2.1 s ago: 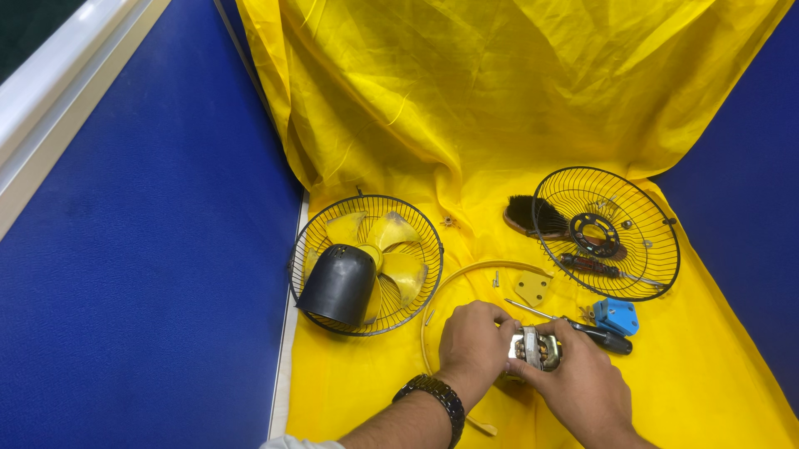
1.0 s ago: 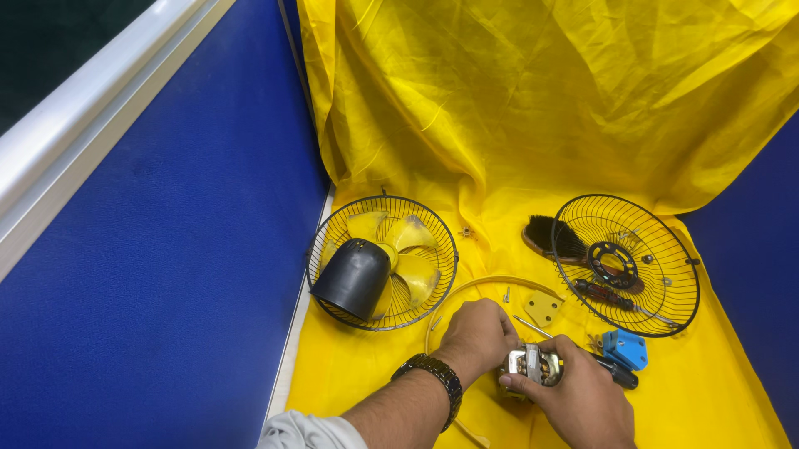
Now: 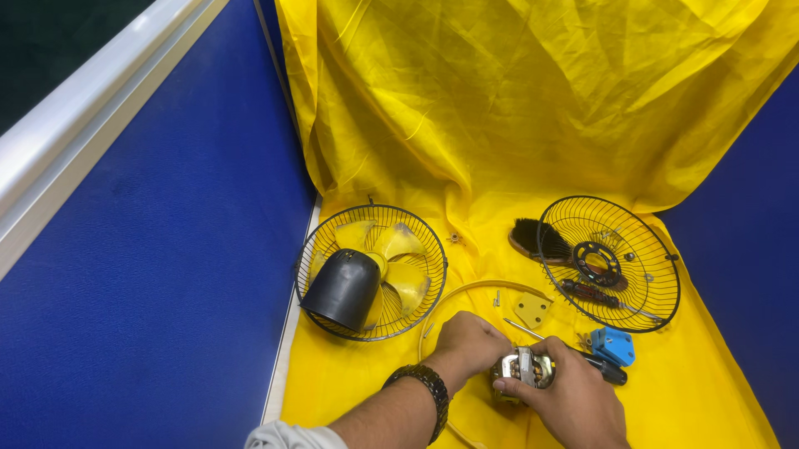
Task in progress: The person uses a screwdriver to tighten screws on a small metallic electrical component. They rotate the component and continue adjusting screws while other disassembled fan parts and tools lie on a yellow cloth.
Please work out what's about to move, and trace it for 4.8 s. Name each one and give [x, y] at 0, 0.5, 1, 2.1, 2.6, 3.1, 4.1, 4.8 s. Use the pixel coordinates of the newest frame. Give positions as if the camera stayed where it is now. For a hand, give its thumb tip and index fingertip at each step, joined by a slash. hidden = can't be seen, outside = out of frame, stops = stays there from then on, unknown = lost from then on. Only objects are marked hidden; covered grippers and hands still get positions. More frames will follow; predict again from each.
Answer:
small metal fan motor: [524, 369] [524, 369] [524, 369] [524, 369] [523, 368] [525, 366] [528, 373] [539, 375]
left hand: [507, 350]/[503, 351] [510, 351]/[503, 350] [508, 353]/[504, 351] [509, 352]/[503, 343] [512, 347]/[505, 330] [510, 352]/[504, 344] [513, 352]/[504, 340] [539, 373]/[516, 347]
right hand: [499, 387]/[538, 362] [496, 388]/[535, 361] [494, 388]/[536, 357] [495, 387]/[535, 359] [496, 386]/[536, 358] [496, 387]/[534, 358] [525, 373]/[555, 339] [602, 389]/[606, 365]

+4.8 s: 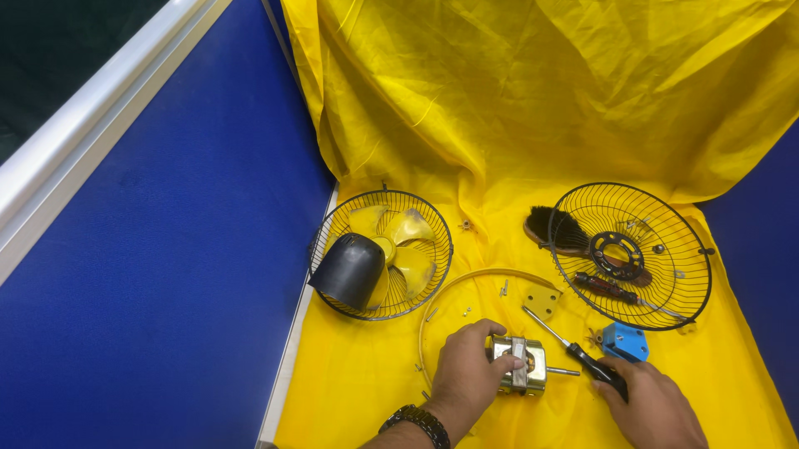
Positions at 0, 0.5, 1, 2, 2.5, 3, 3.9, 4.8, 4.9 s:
black-handled screwdriver: [577, 353] [631, 347] [612, 371] [610, 367] [611, 358] [613, 352] stops
right hand: [596, 387]/[605, 364] [674, 365]/[664, 363] [645, 376]/[643, 375] [629, 380]/[636, 368] [652, 352]/[654, 363] [669, 345]/[665, 348] [684, 337]/[661, 325] [697, 335]/[656, 341] [698, 336]/[658, 336]

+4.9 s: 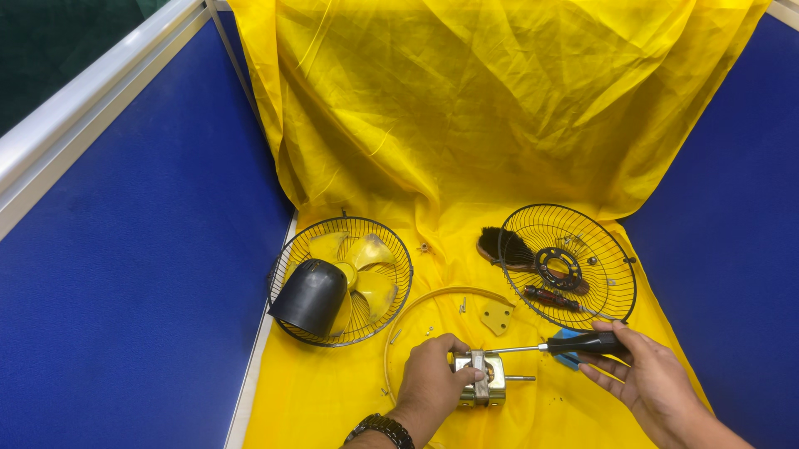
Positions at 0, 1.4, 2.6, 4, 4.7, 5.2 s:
right hand: [624, 326]/[593, 330] [612, 344]/[593, 342] [622, 332]/[599, 340] [624, 325]/[603, 325] [622, 324]/[610, 320] [620, 325]/[602, 325]

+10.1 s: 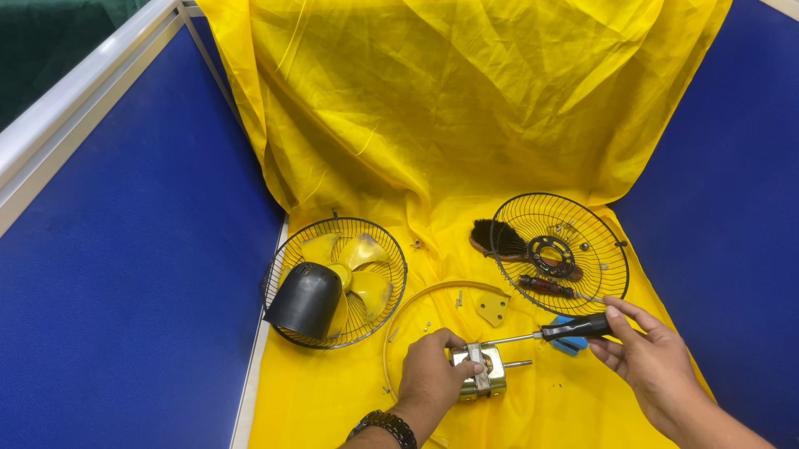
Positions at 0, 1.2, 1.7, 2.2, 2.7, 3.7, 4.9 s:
right hand: [616, 313]/[605, 306] [623, 309]/[600, 308] [621, 305]/[597, 304] [624, 308]/[600, 307] [628, 311]/[601, 303] [610, 311]/[596, 298] [617, 291]/[593, 290]

